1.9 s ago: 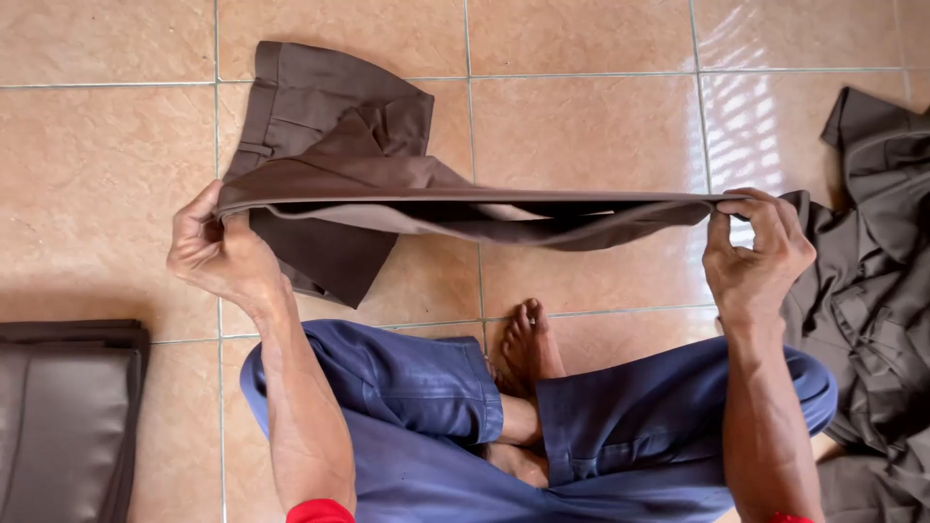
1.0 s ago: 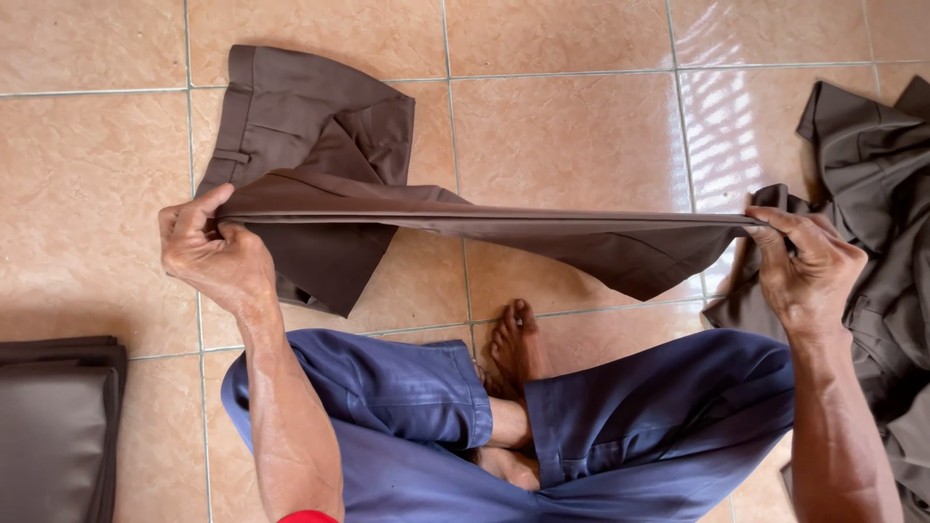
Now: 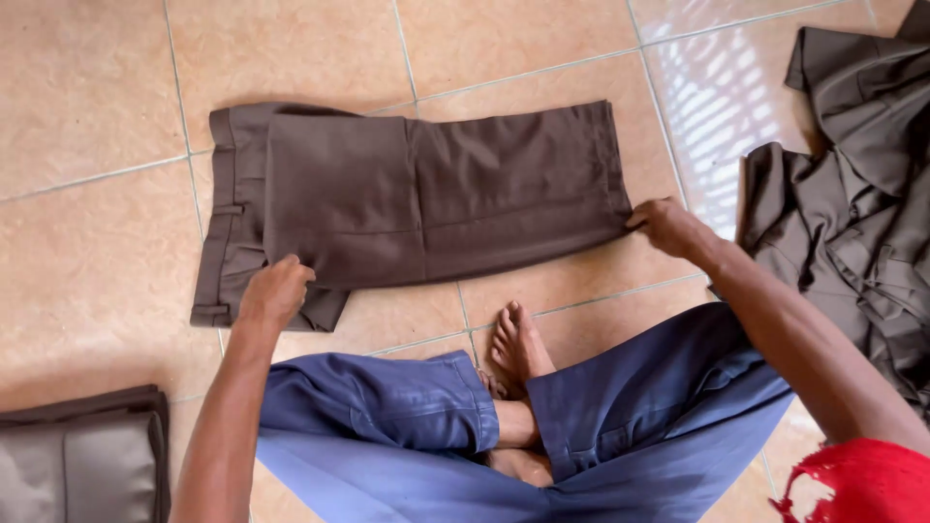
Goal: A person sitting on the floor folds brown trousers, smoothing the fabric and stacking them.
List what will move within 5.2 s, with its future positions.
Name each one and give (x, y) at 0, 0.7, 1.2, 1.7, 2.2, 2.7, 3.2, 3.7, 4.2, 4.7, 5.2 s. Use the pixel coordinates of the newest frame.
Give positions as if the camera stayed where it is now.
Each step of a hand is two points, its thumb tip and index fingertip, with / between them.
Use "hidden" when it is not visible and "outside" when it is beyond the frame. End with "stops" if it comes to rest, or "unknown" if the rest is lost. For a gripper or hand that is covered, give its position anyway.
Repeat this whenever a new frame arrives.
brown trousers: (407, 203) (397, 208) (404, 207) (426, 209) (434, 210) (422, 209) (429, 210) (461, 203) (393, 206) (347, 218) (399, 214)
left hand: (300, 286)/(307, 282) (418, 302)/(414, 269) (432, 296)/(434, 272) (436, 289)/(445, 266) (488, 240)/(480, 209) (480, 216)/(464, 185) (484, 254)/(458, 222) (544, 295)/(522, 266) (573, 321)/(565, 284) (567, 301)/(565, 286) (546, 307)/(553, 285)
right hand: (645, 229)/(629, 227) (609, 232)/(620, 216) (628, 216)/(631, 211) (654, 221)/(666, 221) (640, 194)/(662, 200) (649, 187)/(659, 203) (668, 180)/(673, 177) (762, 134)/(753, 128) (558, 154)/(572, 108) (523, 224)/(544, 201) (619, 199)/(625, 204)

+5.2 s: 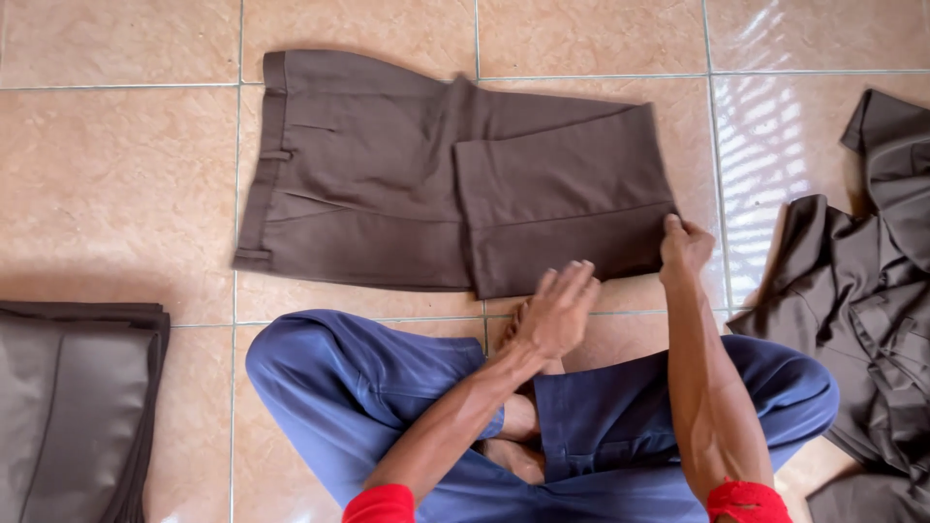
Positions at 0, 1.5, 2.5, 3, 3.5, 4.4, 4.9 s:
brown trousers: (450, 182) (467, 182) (465, 176) (469, 174) (459, 182) (479, 183) (483, 187)
left hand: (583, 301)/(594, 281) (494, 239)/(475, 220) (496, 228)/(473, 209) (491, 225)/(475, 213) (490, 225)/(472, 211) (499, 243)/(489, 207) (529, 256)/(525, 220)
right hand: (671, 212)/(676, 219) (690, 253)/(691, 247) (495, 161)/(500, 124) (509, 124)/(525, 87) (618, 172)/(646, 144) (659, 190)/(701, 167) (633, 188)/(666, 172)

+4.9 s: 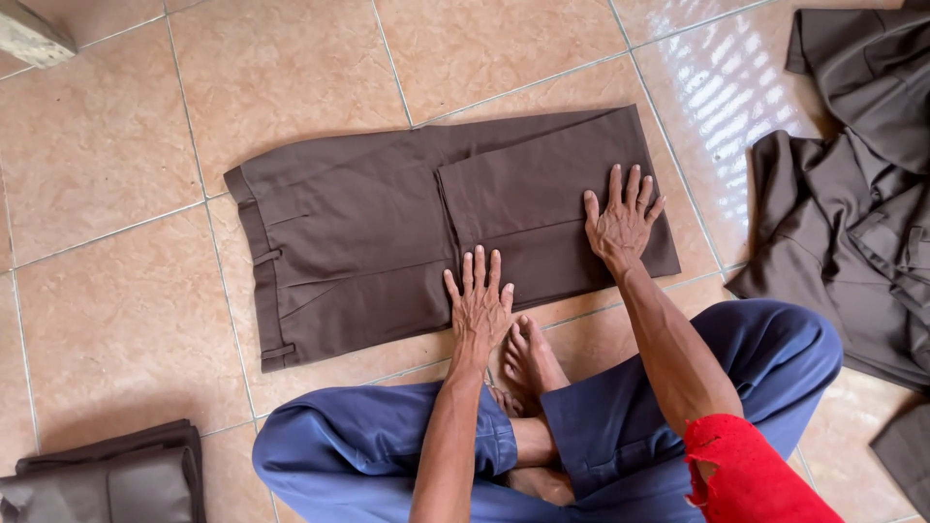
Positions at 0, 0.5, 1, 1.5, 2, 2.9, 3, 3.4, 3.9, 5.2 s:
brown trousers: (448, 232) (443, 231) (444, 229) (440, 228) (450, 223) (445, 221) (449, 222) (450, 219) (453, 210) (370, 209)
left hand: (508, 287)/(495, 253) (509, 291)/(498, 253) (506, 287)/(495, 249) (505, 287)/(494, 251) (513, 297)/(498, 259) (401, 323)/(359, 306) (389, 302)/(353, 291) (421, 305)/(396, 282) (511, 321)/(494, 282) (512, 276)/(515, 286)
right hand: (588, 195)/(616, 171) (588, 165)/(614, 136) (593, 136)/(629, 107) (569, 201)/(588, 172) (645, 196)/(678, 190) (651, 210)/(661, 215) (650, 211)/(661, 216) (651, 213)/(663, 218) (654, 186)/(672, 184) (352, 242)/(362, 212)

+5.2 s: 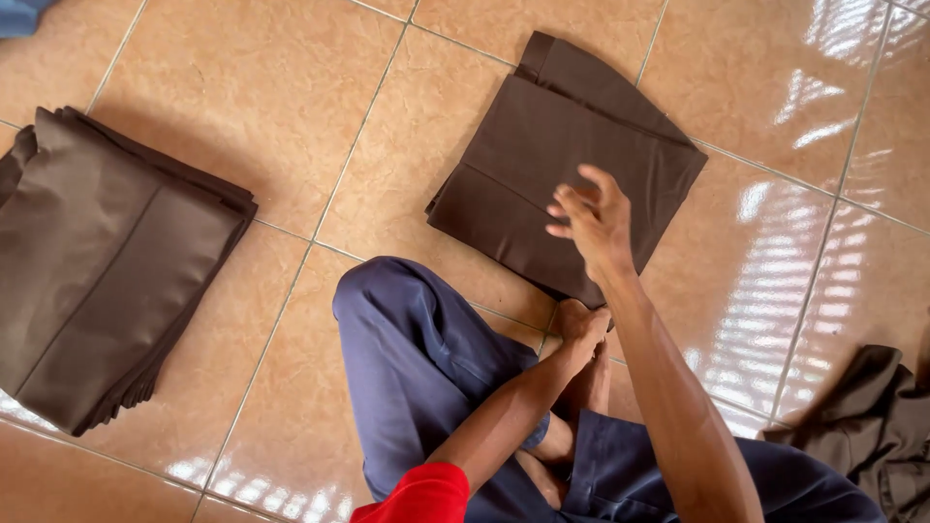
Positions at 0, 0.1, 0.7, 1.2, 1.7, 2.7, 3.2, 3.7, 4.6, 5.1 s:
brown trousers: (564, 167) (565, 172) (583, 196) (594, 204) (594, 207) (621, 244) (616, 245) (633, 249) (645, 329) (339, 87)
left hand: (604, 314)/(601, 324) (602, 315)/(598, 329) (585, 322)/(584, 313) (481, 221)/(468, 215) (482, 220)/(472, 216) (548, 245)/(534, 207) (521, 238)/(490, 218) (570, 257)/(517, 240) (486, 279)/(504, 268) outside/(16, 229)
right hand: (563, 189)/(583, 170) (596, 230)/(619, 218) (644, 293)/(649, 299) (663, 300)/(668, 305) (646, 311)/(653, 315) (636, 306)/(662, 285) (661, 317)/(707, 307) (686, 336)/(690, 333) unknown

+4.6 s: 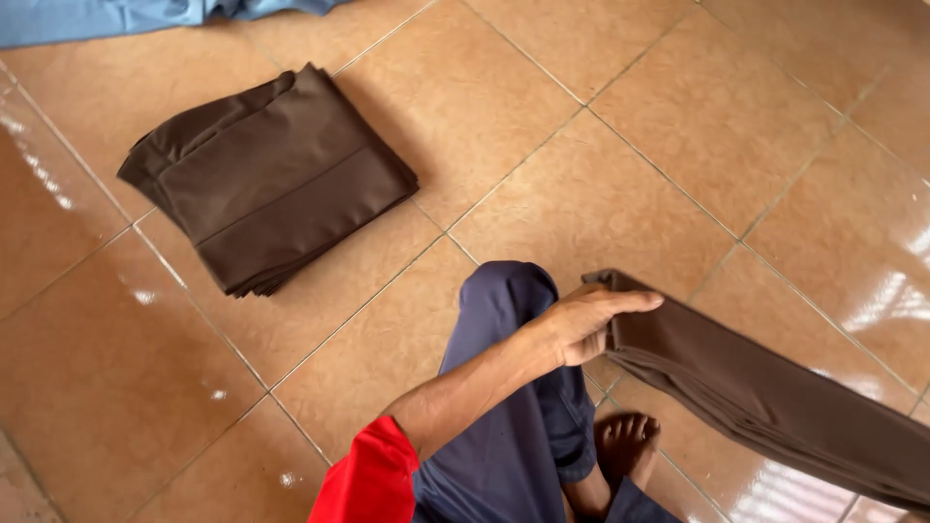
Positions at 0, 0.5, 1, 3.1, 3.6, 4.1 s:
brown trousers: (770, 395) (612, 128) (98, 44) hidden hidden hidden
left hand: (647, 300)/(652, 304) (377, 104)/(401, 107) (22, 143)/(51, 147) unknown

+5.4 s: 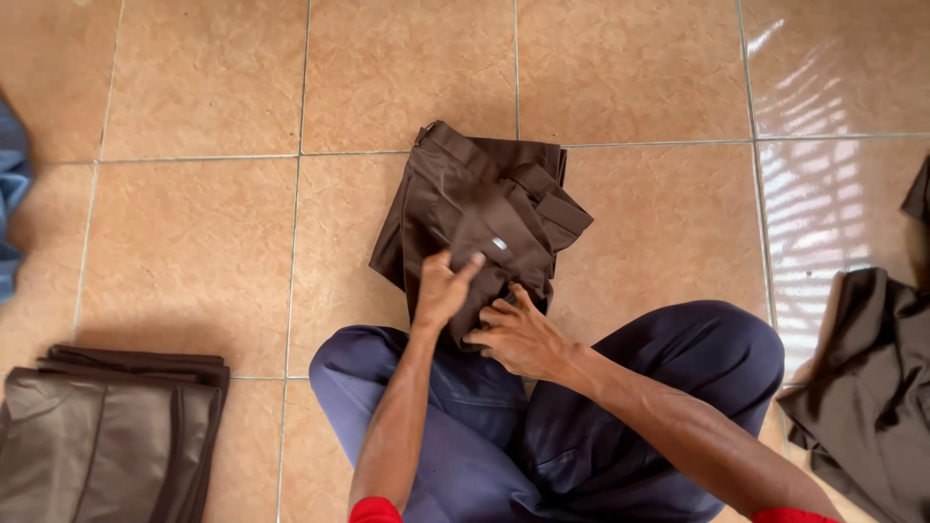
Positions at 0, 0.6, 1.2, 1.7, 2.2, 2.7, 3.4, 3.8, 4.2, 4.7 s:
brown trousers: (480, 232) (480, 228) (486, 224) (493, 224) (491, 221) (486, 223) (478, 219) (487, 218) (497, 222) (430, 222)
left hand: (477, 257)/(474, 252) (422, 243)/(458, 254) (437, 255)/(395, 254) (434, 254)/(431, 241) (460, 223)/(457, 228) (480, 276)/(481, 276) (450, 276)/(484, 263) (443, 279)/(455, 256) (407, 244)/(444, 222) (182, 175)/(208, 119)
right hand: (476, 355)/(477, 334) (509, 267)/(520, 238) (489, 300)/(473, 275) (586, 216)/(628, 219) (552, 201)/(562, 203) (492, 258)/(498, 235) (473, 285)/(467, 245) (489, 280)/(459, 244) (483, 281)/(480, 241) (460, 260)/(476, 254)

